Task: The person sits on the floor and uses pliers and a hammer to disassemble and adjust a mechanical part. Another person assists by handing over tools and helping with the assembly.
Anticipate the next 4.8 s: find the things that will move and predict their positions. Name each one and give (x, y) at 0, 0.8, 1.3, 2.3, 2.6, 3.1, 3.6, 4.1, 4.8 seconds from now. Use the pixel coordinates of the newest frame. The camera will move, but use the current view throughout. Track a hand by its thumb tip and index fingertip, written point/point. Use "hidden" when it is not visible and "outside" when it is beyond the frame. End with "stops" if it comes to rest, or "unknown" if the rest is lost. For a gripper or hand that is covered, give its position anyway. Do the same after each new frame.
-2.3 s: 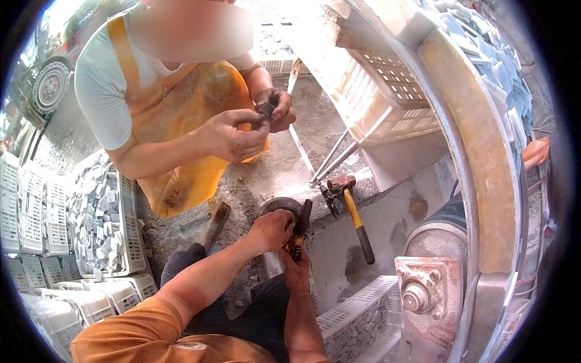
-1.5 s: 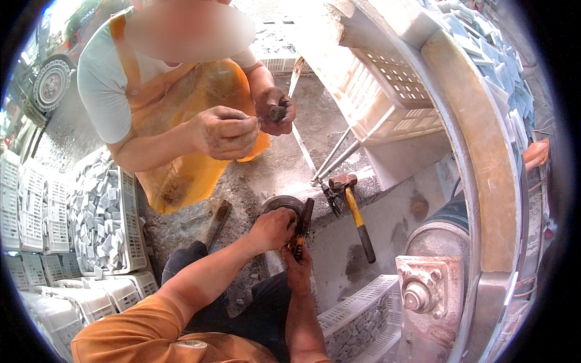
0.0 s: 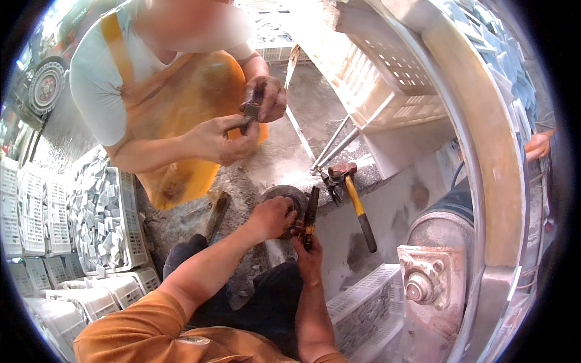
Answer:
yellow and black handled pliers: (310, 221) (298, 191) (313, 236) (296, 234) (300, 233) (310, 234) stops
left hand: (294, 213)/(289, 206) (286, 212)/(282, 205) (273, 208)/(275, 204) (282, 214)/(281, 208) (288, 213)/(283, 205) (289, 208)/(287, 202) (290, 208)/(286, 200) (284, 214)/(287, 211) (287, 210)/(288, 207)
right hand: (294, 239)/(298, 226) (307, 209)/(307, 193) (315, 251)/(318, 240) (290, 251)/(289, 248) (296, 251)/(297, 248) (304, 252)/(305, 248) stops

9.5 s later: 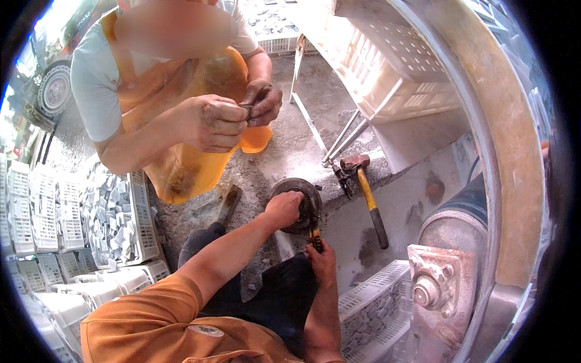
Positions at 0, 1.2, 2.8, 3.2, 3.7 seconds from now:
yellow and black handled pliers: (315, 228) (318, 229) (337, 219) (346, 222) (346, 222)
left hand: (296, 211)/(298, 199) (297, 210)/(301, 198) (318, 234)/(319, 224) (321, 235)/(322, 227) (321, 241)/(325, 231)
right hand: (309, 245)/(310, 241) (312, 245)/(313, 242) (324, 232)/(324, 228) (332, 227)/(335, 221) (331, 228)/(333, 223)

